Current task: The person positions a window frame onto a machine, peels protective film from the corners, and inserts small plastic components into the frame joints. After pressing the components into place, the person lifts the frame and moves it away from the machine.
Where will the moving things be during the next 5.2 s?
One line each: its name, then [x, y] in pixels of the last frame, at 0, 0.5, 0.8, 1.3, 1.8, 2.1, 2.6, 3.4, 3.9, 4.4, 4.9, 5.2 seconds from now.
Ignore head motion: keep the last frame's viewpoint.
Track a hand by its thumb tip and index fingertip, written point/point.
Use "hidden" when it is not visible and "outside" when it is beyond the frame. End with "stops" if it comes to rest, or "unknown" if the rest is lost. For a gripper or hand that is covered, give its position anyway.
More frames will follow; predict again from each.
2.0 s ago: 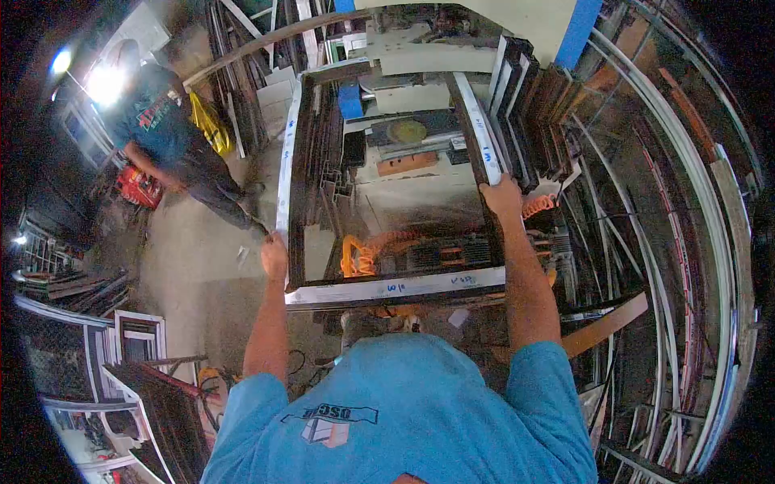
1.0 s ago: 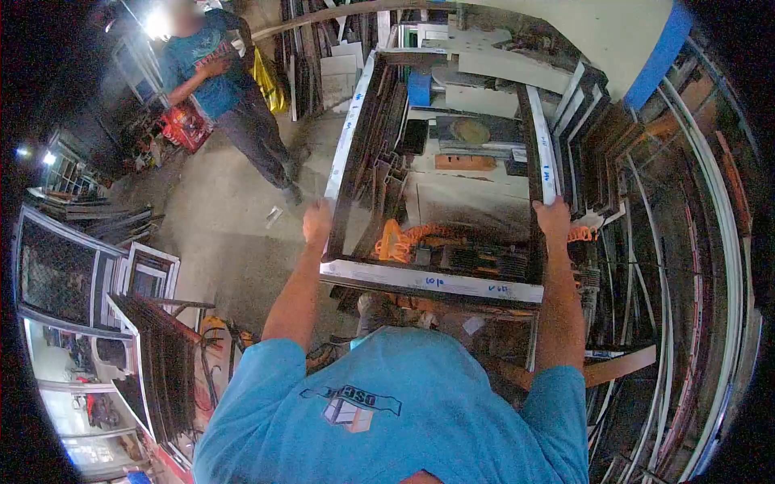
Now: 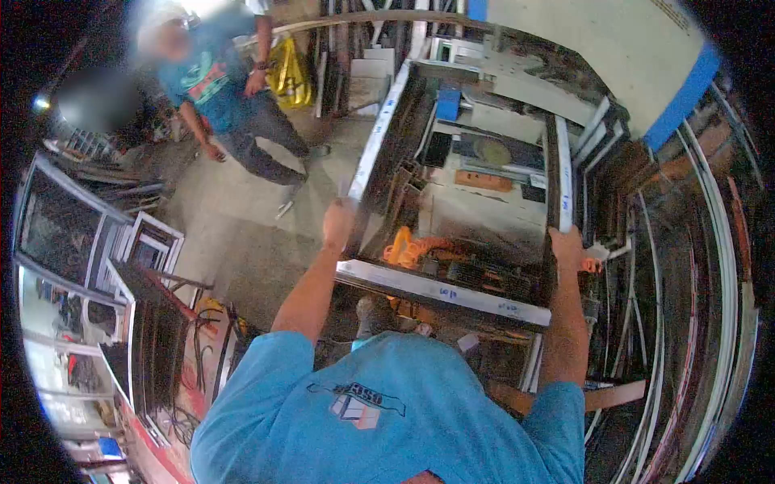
dark window frame with white protective film: [443, 293] [444, 293] [443, 293] [442, 292] [435, 291] [434, 292] [435, 295] [469, 305] [468, 306] stops
clear plastic triangular set square: hidden hidden hidden hidden hidden hidden [446, 221] [539, 285] stops
left hand: [348, 198]/[343, 205] [355, 195]/[346, 202] [354, 196]/[344, 202] [354, 197]/[343, 202] [348, 195]/[337, 200] [347, 194]/[337, 200] [448, 233]/[439, 226] [530, 288]/[526, 286] [528, 290]/[525, 289] [528, 294]/[524, 293] stops
right hand: [553, 229]/[571, 231] [554, 230]/[571, 229] [552, 231]/[570, 229] [553, 230]/[572, 229] [546, 230]/[565, 227] [545, 228]/[565, 226] [556, 236]/[565, 235] [563, 248]/[567, 242] stops

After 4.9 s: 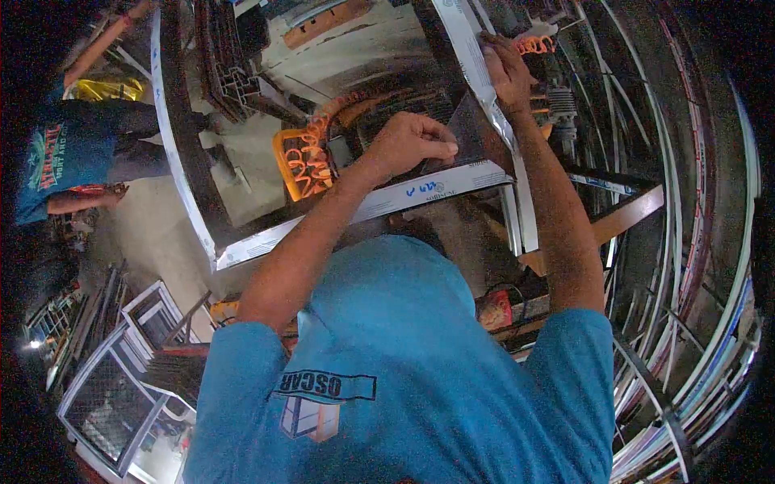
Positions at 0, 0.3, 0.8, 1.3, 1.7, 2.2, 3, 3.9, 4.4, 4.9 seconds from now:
dark window frame with white protective film: [378, 202] [383, 208] [389, 211] [391, 213] [392, 214] [391, 212] stops
left hand: [454, 152]/[452, 147] [452, 152]/[450, 150] [451, 151]/[450, 152] [449, 153]/[450, 150] [450, 153]/[450, 153] [451, 151]/[450, 149] [479, 135]/[467, 140] stops

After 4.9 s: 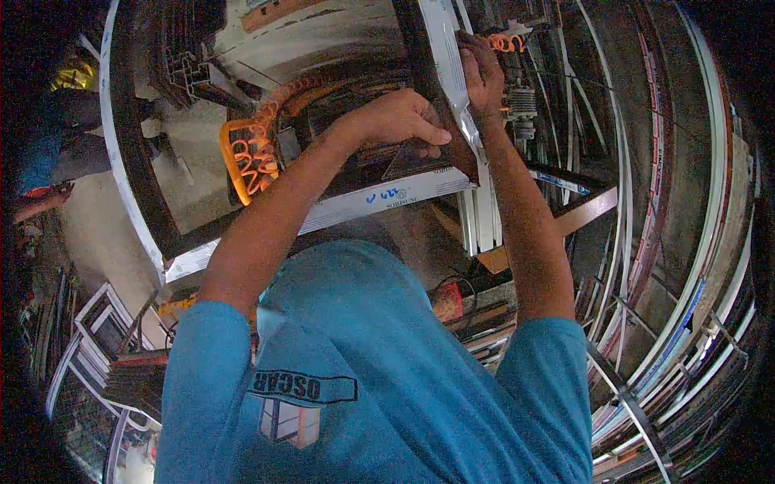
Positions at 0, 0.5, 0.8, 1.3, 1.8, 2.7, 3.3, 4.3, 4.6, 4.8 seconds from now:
dark window frame with white protective film: [339, 208] [310, 197] [346, 175] [261, 225] [261, 225] [244, 232] [242, 238] [234, 240] [226, 248] [221, 249]
clear plastic triangular set square: [427, 152] [381, 148] [243, 199] [156, 219] [159, 231] stops
left hand: [447, 142]/[430, 145] [395, 134]/[399, 137] [229, 183]/[259, 178] [162, 227]/[162, 212] [125, 248]/[126, 238] [149, 266]/[159, 256] [151, 266]/[159, 258] [153, 263]/[162, 251] [149, 265]/[157, 255] [148, 266]/[157, 259]
right hand: [465, 51]/[462, 37] [474, 52]/[474, 39] [487, 49]/[480, 38] [162, 247]/[163, 227] [157, 238]/[166, 224] [158, 235]/[170, 233] stops

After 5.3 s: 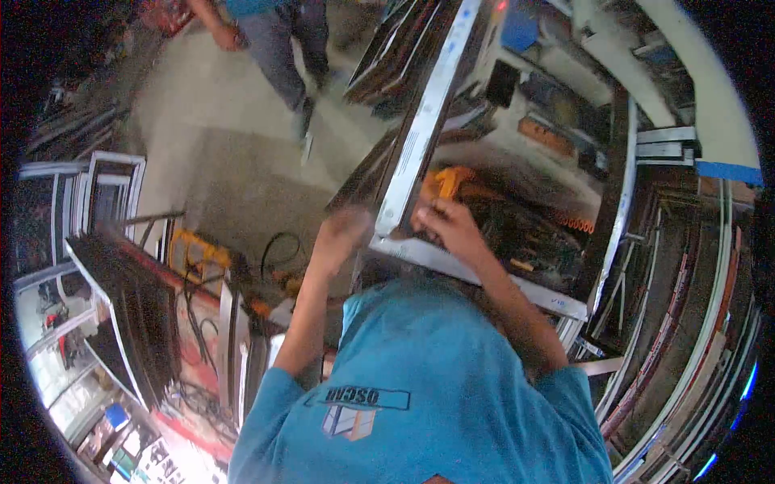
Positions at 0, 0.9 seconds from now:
clear plastic triangular set square: [423, 212] [440, 221]
left hand: [367, 218]/[369, 217] outside
right hand: [421, 214]/[420, 219] [444, 236]/[447, 225]

